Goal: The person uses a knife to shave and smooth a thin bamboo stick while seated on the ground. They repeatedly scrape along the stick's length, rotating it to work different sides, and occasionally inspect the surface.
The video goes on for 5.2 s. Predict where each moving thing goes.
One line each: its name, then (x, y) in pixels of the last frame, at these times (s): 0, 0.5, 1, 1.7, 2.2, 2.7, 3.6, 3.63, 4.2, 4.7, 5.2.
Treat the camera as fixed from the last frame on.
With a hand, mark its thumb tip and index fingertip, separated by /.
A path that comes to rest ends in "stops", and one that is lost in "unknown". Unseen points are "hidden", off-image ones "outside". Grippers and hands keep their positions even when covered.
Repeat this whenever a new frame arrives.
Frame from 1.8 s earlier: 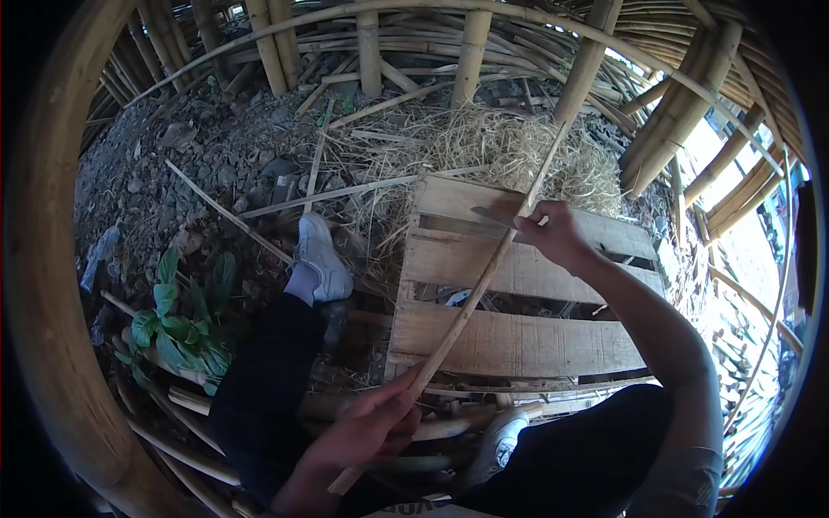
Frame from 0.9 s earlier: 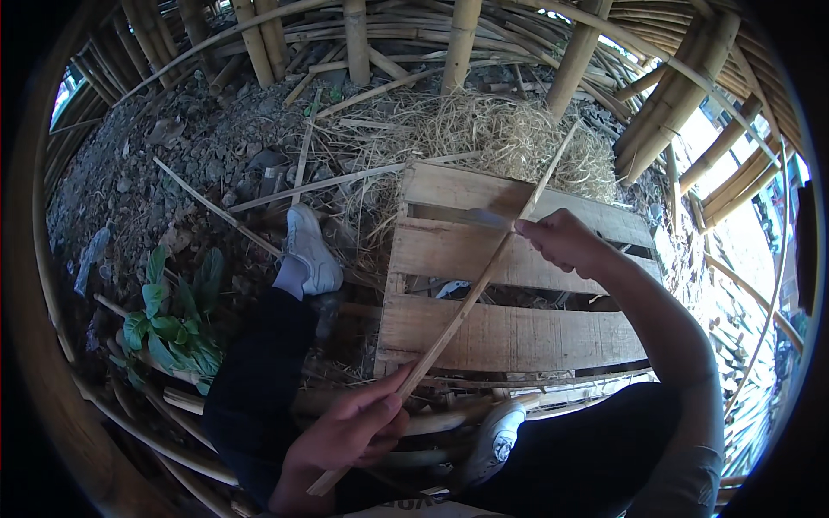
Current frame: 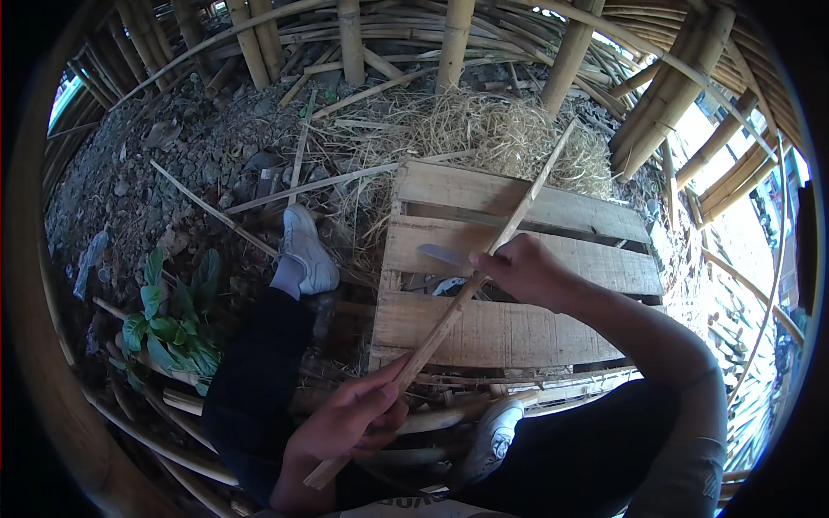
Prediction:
thin bamboo stick: (469, 291) (466, 293) (459, 287) (525, 260) (591, 241) (579, 277) (499, 283) (498, 282) (483, 273) (488, 278) (515, 277)
knife with pink handle: (470, 262) (467, 267) (488, 223) (576, 189) (615, 234) (662, 250) (564, 255) (555, 254) (519, 238) (489, 252) (516, 242)
left hand: (395, 387)/(413, 355) (396, 390)/(415, 358) (401, 403)/(413, 360) (495, 341)/(500, 312) (554, 257)/(547, 277) (524, 338)/(517, 329) (409, 379)/(426, 345) (406, 380)/(426, 344) (394, 371)/(415, 344) (448, 415)/(447, 353) (412, 468)/(443, 373)
right hand: (475, 253)/(502, 276) (469, 262)/(498, 290) (488, 221)/(503, 252) (576, 191)/(580, 211) (621, 234)/(618, 239) (669, 253)/(666, 262) (567, 258)/(570, 257) (560, 258)/(563, 257) (520, 235)/(534, 245) (479, 264)/(499, 284) (505, 251)/(522, 272)

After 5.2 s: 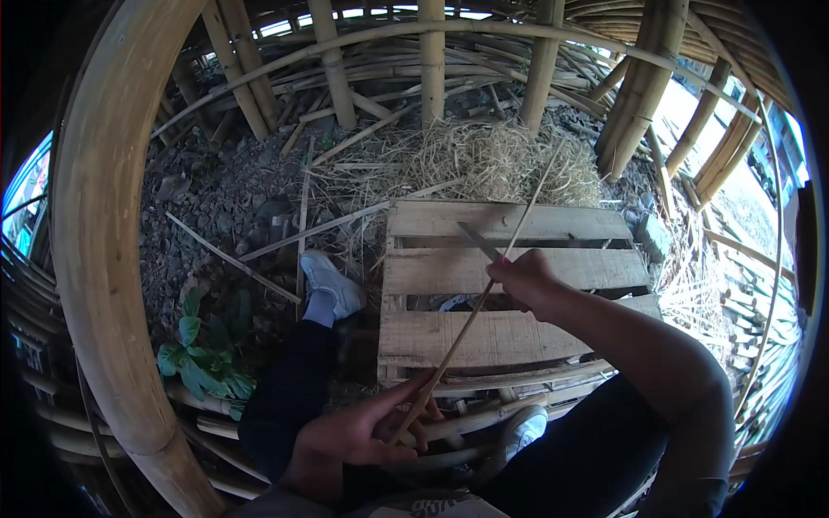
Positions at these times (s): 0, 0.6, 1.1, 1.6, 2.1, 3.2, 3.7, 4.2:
thin bamboo stick: (487, 290) (473, 276) (453, 283) (448, 281) (450, 285) (448, 283) (448, 283) (455, 283)
knife with pink handle: (497, 260) (486, 253) (486, 241) (477, 252) (474, 256) (470, 247) (449, 276) (427, 307)
left hand: (415, 454)/(436, 373) (402, 374)/(421, 351) (394, 355)/(414, 336) (384, 349)/(413, 334) (389, 350)/(415, 332) (387, 347)/(417, 330) (389, 346)/(417, 332) (400, 347)/(428, 334)
right hand: (489, 270)/(505, 286) (482, 266)/(497, 274) (489, 244)/(498, 254) (477, 253)/(482, 254) (475, 259)/(488, 272) (473, 252)/(490, 270) (450, 274)/(469, 294) (439, 296)/(463, 315)

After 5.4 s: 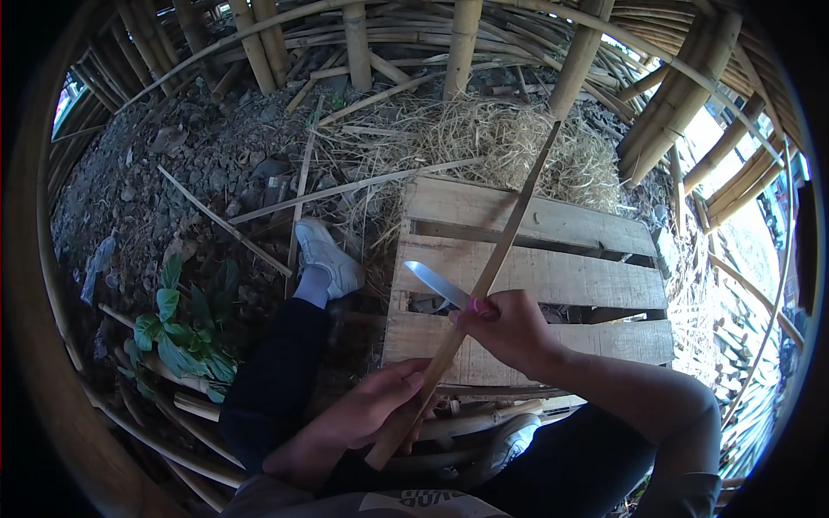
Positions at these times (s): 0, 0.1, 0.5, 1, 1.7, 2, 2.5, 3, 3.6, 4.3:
thin bamboo stick: (484, 285) (483, 288) (467, 292) (475, 300) (479, 296) (477, 300) (471, 302) (471, 300) (472, 298) (476, 295)
knife with pink handle: (469, 304) (462, 319) (496, 251) (510, 243) (504, 249) (501, 256) (490, 268) (490, 276) (466, 301) (466, 307)
left hand: (420, 376)/(438, 364) (429, 379)/(448, 365) (419, 365)/(442, 343) (415, 362)/(448, 348) (414, 360)/(450, 350) stops
right hand: (456, 318)/(479, 330) (448, 333)/(476, 345) (497, 251)/(513, 268) (512, 246)/(528, 268) (504, 250)/(524, 272) (500, 259)/(518, 282) (491, 270)/(508, 296) (485, 282)/(502, 304) (472, 309)/(484, 322) (471, 310)/(487, 325)

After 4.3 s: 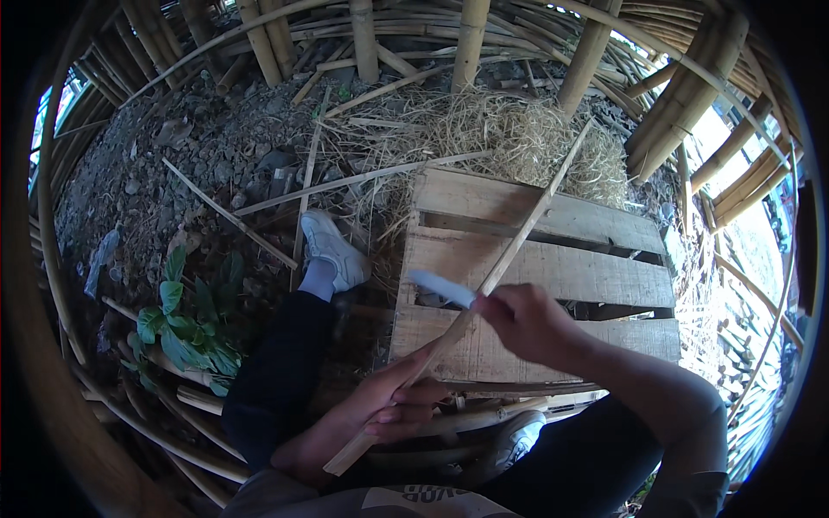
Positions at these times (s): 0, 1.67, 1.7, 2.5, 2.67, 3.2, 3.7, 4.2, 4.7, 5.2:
thin bamboo stick: (484, 290) (509, 280) (509, 279) (496, 263) (498, 254) (506, 260) (513, 262) (517, 261) (517, 261) (550, 260)
knife with pink handle: (474, 302) (498, 281) (497, 278) (499, 256) (505, 249) (505, 262) (508, 242) (503, 254) (506, 252) (558, 215)
left hand: (420, 351)/(455, 336) (466, 376)/(464, 335) (467, 376)/(463, 333) unknown
right hand: (479, 305)/(495, 321) (483, 293)/(503, 307) (483, 291)/(502, 303) (487, 268)/(508, 264) (495, 261)/(522, 258) (490, 283)/(516, 271) (496, 262)/(509, 258) (501, 265)/(512, 260) (502, 261)/(508, 265) (547, 229)/(555, 240)

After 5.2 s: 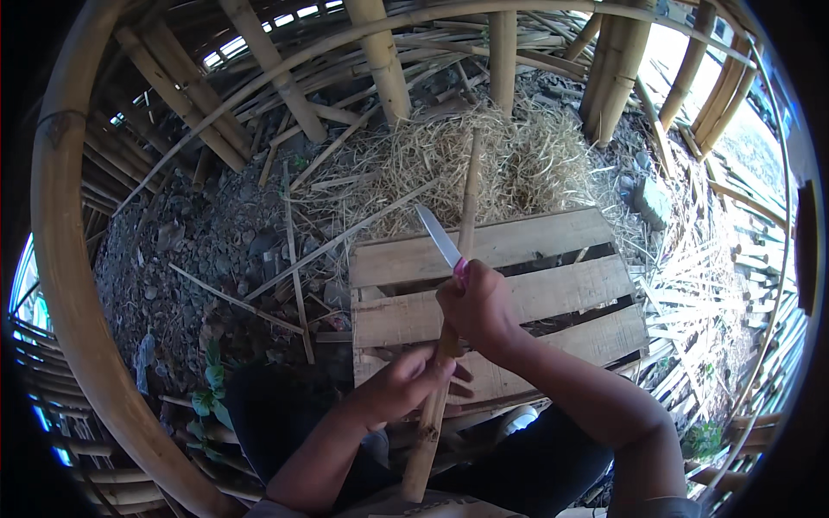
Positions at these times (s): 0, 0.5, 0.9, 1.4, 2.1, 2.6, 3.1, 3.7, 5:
thin bamboo stick: (453, 311) (451, 294) (410, 311) (413, 319) (414, 319) (412, 318) (419, 316) (423, 314) (457, 280)
knife with pink handle: (460, 265) (455, 290) (429, 319) (409, 354) (413, 331) (438, 298) (433, 308) (417, 347) (520, 259)
left hand: (443, 362)/(450, 351) (413, 352)/(423, 366) (369, 368)/(394, 379) (380, 371)/(394, 392) (385, 370)/(401, 395) (386, 365)/(400, 393) (391, 365)/(406, 394) (403, 356)/(415, 380) (445, 349)/(428, 343)
right hand: (448, 283)/(462, 286) (459, 291)/(466, 293) (433, 328)/(436, 322) (417, 365)/(427, 357) (417, 340)/(433, 334) (444, 307)/(456, 303) (437, 314)/(449, 308) (426, 349)/(432, 342) (502, 268)/(527, 269)

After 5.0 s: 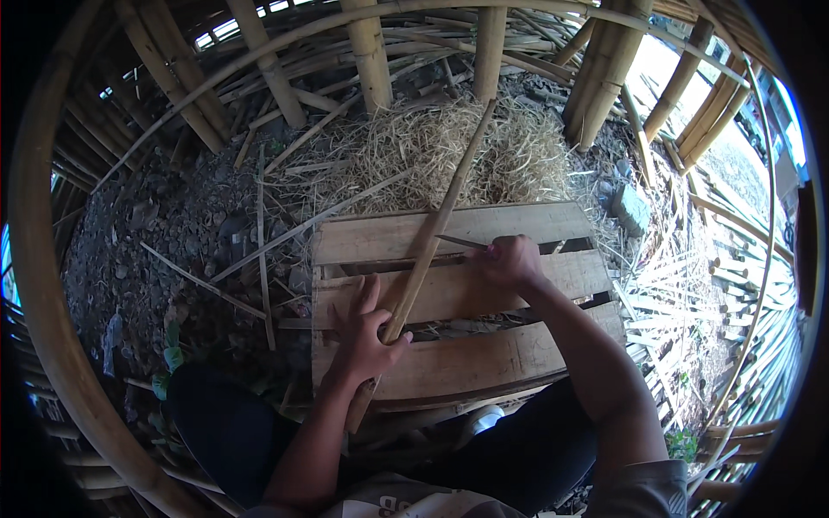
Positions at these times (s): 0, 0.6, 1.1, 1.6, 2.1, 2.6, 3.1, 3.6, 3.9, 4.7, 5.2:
thin bamboo stick: (421, 265) (468, 228) (462, 219) (463, 215) (479, 203) (475, 212) (480, 212) (477, 218) (470, 237) (463, 247) (468, 240)
knife with pink handle: (488, 249) (518, 219) (508, 221) (506, 222) (501, 222) (505, 228) (531, 218) (521, 225) (525, 220) (542, 248) (548, 236)
slatted wooden crate: (466, 293) (498, 264) (504, 270) (512, 270) (517, 267) (513, 272) (514, 261) (510, 263) (516, 260) stops
left hand: (406, 338)/(388, 330) (436, 289)/(425, 273) (430, 273)/(434, 247) (425, 270)/(430, 248) (423, 264)/(423, 248) (434, 266)/(427, 255) (463, 247)/(452, 243) (451, 258)/(441, 237) (464, 280)/(460, 280) (446, 265)/(459, 285) (452, 267)/(451, 282)
right hand: (469, 256)/(496, 260) (516, 221)/(528, 230) (513, 223)/(523, 233) (513, 223)/(518, 232) (511, 226)/(510, 232) (510, 233)/(514, 237) (533, 223)/(540, 231) (521, 228)/(529, 235) (528, 217)/(535, 231) (546, 249)/(552, 272) (548, 241)/(556, 254)

